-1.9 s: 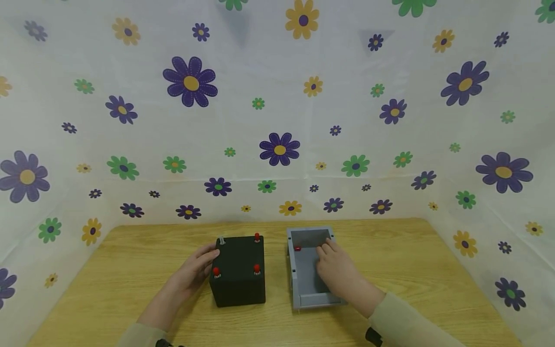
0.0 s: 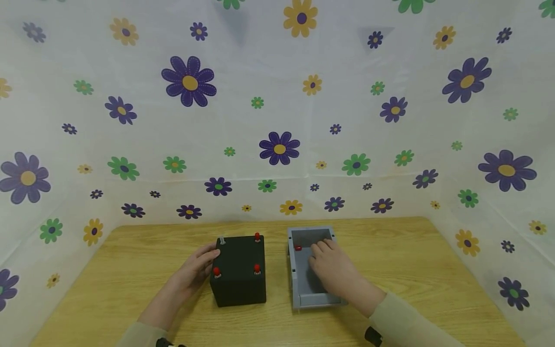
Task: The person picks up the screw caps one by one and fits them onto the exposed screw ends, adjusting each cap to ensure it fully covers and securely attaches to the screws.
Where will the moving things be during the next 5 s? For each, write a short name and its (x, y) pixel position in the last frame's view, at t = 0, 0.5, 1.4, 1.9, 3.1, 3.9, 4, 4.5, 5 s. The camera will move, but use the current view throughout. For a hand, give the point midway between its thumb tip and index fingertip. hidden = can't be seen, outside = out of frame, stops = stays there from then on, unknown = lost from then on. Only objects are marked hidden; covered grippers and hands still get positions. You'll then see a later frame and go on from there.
right hand: (306, 258) (303, 253) (294, 248) (287, 246) (276, 243) (270, 241) (269, 240) (265, 239) (258, 236)

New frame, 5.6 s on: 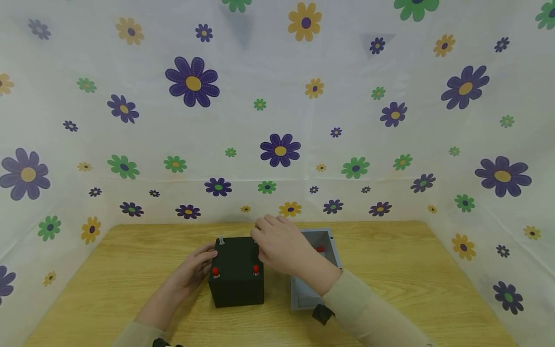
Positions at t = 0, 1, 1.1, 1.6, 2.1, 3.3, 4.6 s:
right hand: (253, 237) (243, 232) (242, 232) (240, 233) (236, 232) (228, 232) (220, 229)

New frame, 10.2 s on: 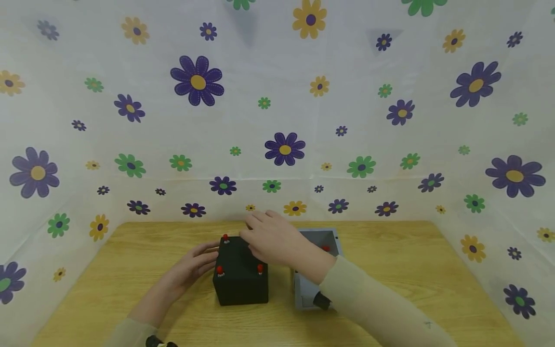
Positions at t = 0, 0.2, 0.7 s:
left hand: (216, 241) (216, 244) (214, 256)
right hand: (242, 235) (249, 238) (270, 244)

